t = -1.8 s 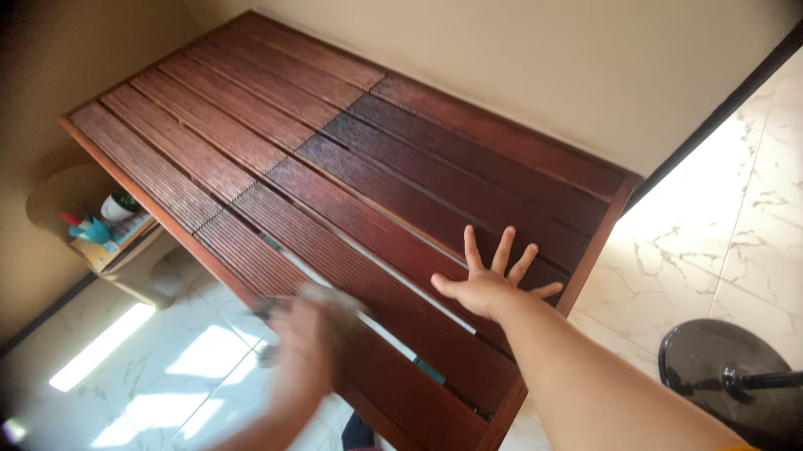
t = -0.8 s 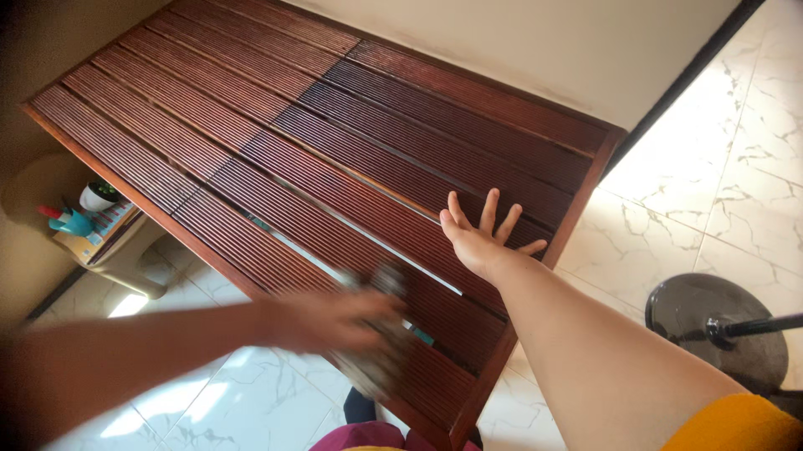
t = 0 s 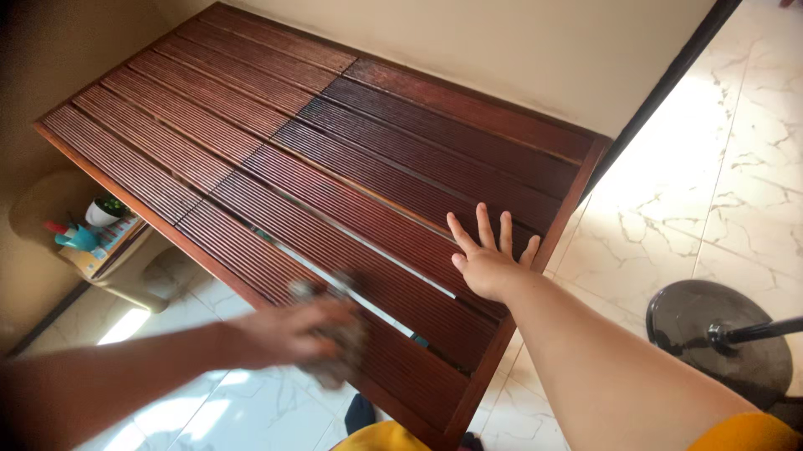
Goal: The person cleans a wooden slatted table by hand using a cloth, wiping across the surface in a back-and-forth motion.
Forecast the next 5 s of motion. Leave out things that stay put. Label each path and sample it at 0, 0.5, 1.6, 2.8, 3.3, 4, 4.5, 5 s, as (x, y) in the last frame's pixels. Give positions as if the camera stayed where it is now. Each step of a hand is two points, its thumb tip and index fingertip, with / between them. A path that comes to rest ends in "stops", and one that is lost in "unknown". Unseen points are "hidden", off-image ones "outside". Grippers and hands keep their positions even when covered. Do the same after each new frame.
gray striped cloth: (334, 333) (380, 358) (260, 246) (195, 232) (203, 231) (178, 224) (240, 257) (213, 208)
left hand: (322, 368)/(349, 348) (366, 384)/(382, 365) (268, 274)/(257, 251) (210, 242)/(185, 226) (213, 242)/(181, 235) (155, 228)/(160, 225) (265, 276)/(237, 244) (227, 228)/(225, 211)
right hand: (457, 254)/(451, 216) (454, 248)/(449, 209) (431, 238)/(438, 177) (378, 249)/(436, 184) (364, 232)/(401, 183) (328, 241)/(382, 179) (335, 250)/(395, 184) (329, 253)/(394, 180)

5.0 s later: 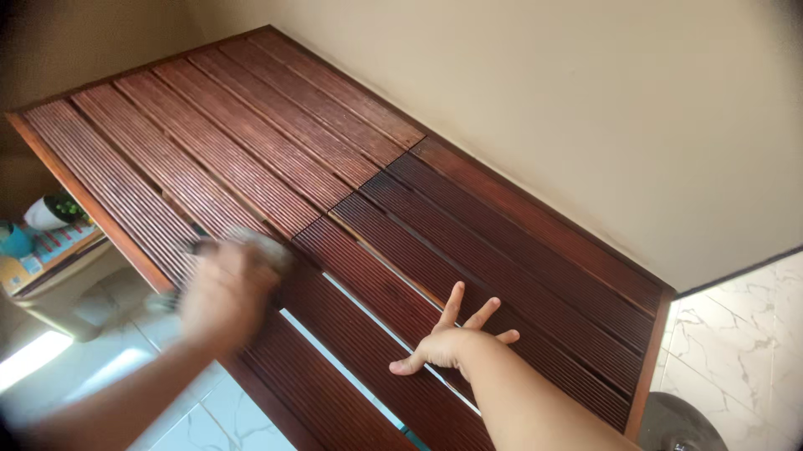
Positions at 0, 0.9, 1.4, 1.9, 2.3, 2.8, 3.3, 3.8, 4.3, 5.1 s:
gray striped cloth: (245, 261) (327, 247) (422, 247) (242, 197) (367, 341) (502, 391) (326, 263) (368, 230) (402, 283) (319, 315)
left hand: (256, 289)/(256, 265) (321, 259)/(331, 227) (429, 273)/(428, 243) (271, 210)/(242, 184) (330, 356)/(355, 328) (468, 420)/(485, 381) (344, 278)/(323, 253) (379, 254)/(373, 222) (387, 298)/(391, 288) (346, 338)/(317, 326)
right hand: (392, 365)/(467, 287) (389, 369)/(465, 293) (387, 378)/(454, 298) (393, 366)/(472, 284) (458, 369)/(471, 316) (556, 385)/(546, 347) (551, 384)/(558, 341) (552, 392)/(560, 346) (547, 395)/(561, 353) (585, 367)/(557, 344)

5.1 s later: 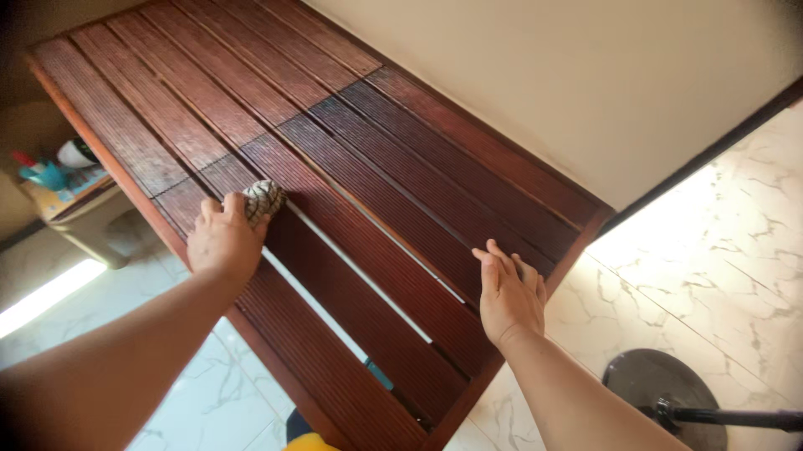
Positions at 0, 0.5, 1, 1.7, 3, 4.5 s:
gray striped cloth: (258, 202) (317, 277) (346, 371) (263, 260) (142, 185) (238, 268)
left hand: (281, 223)/(258, 212) (296, 303)/(306, 298) (304, 376)/(324, 353) (258, 275)/(247, 246) (156, 184)/(135, 202) (242, 279)/(210, 269)
right hand: (489, 259)/(478, 250) (464, 277)/(493, 253) (380, 249)/(424, 229) (371, 266)/(417, 234) (368, 266)/(415, 236) (378, 283)/(413, 235)

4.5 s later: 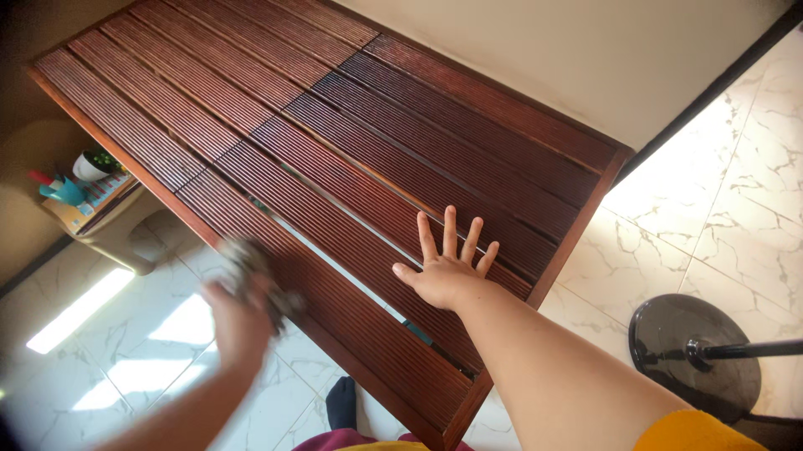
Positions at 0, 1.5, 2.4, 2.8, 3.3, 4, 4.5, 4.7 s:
gray striped cloth: (255, 276) (461, 423) (318, 313) (314, 280) (196, 185) (221, 202) (190, 176) (293, 235)
left hand: (260, 285)/(227, 281) outside (307, 302)/(345, 299) (288, 306)/(283, 260) (215, 202)/(185, 173) (231, 243)/(225, 214) (208, 211)/(184, 171) (282, 269)/(282, 241)
right hand: (396, 265)/(422, 212) (462, 283)/(462, 252) (472, 259)/(466, 245) (414, 224)/(438, 213) (359, 230)/(400, 200) (348, 235)/(394, 205) (352, 232)/(393, 207) (352, 227)/(393, 208)

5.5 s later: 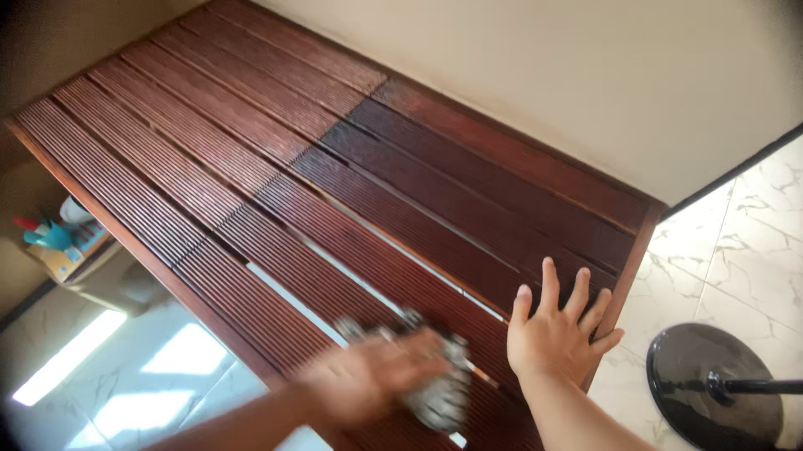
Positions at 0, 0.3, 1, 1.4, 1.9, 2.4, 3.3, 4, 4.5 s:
gray striped cloth: (427, 373) (217, 217) (283, 192) (430, 260) (479, 272) (350, 163) (498, 283) (555, 326) (307, 164)
left hand: (402, 384)/(423, 335) (242, 233)/(229, 216) (304, 215)/(291, 187) (406, 271)/(433, 241) (437, 284)/(473, 258) (344, 185)/(340, 157) (453, 287)/(497, 273) (508, 329)/(545, 299) (363, 213)/(356, 179)
right hand: (524, 290)/(552, 262) (523, 289)/(548, 261) (540, 278)/(564, 251) (539, 273)/(563, 247) (541, 277)/(566, 250) (535, 282)/(561, 255) (538, 299)/(563, 260) (631, 255)/(641, 241) (621, 255)/(624, 249)

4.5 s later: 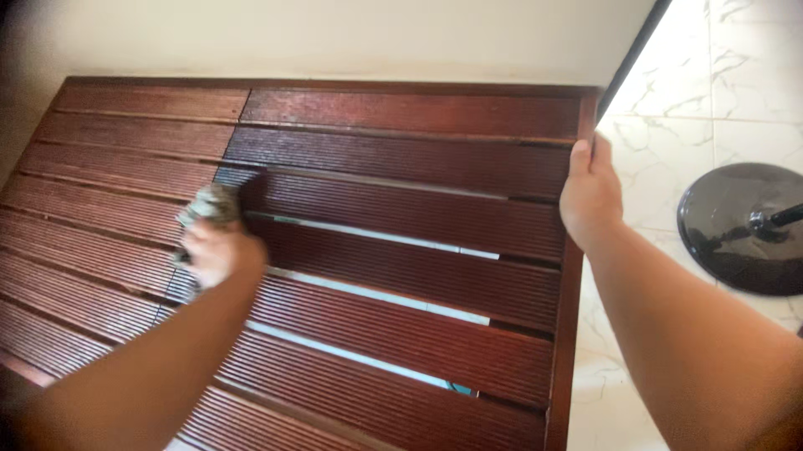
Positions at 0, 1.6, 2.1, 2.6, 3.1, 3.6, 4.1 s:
gray striped cloth: (210, 215) (466, 117) (252, 104) (376, 111) (575, 119) (257, 139) (387, 159)
left hand: (298, 232)/(273, 201) (462, 163)/(444, 119) (297, 118)/(278, 102) (370, 142)/(363, 118) (563, 165)/(568, 119) (299, 122)/(253, 129) (357, 194)/(381, 161)
right hand: (585, 145)/(589, 134) (593, 143)/(592, 132) (588, 149)/(588, 134) (585, 150)/(583, 136) (602, 139)/(624, 125) (596, 134)/(627, 108) (579, 137)/(618, 106)

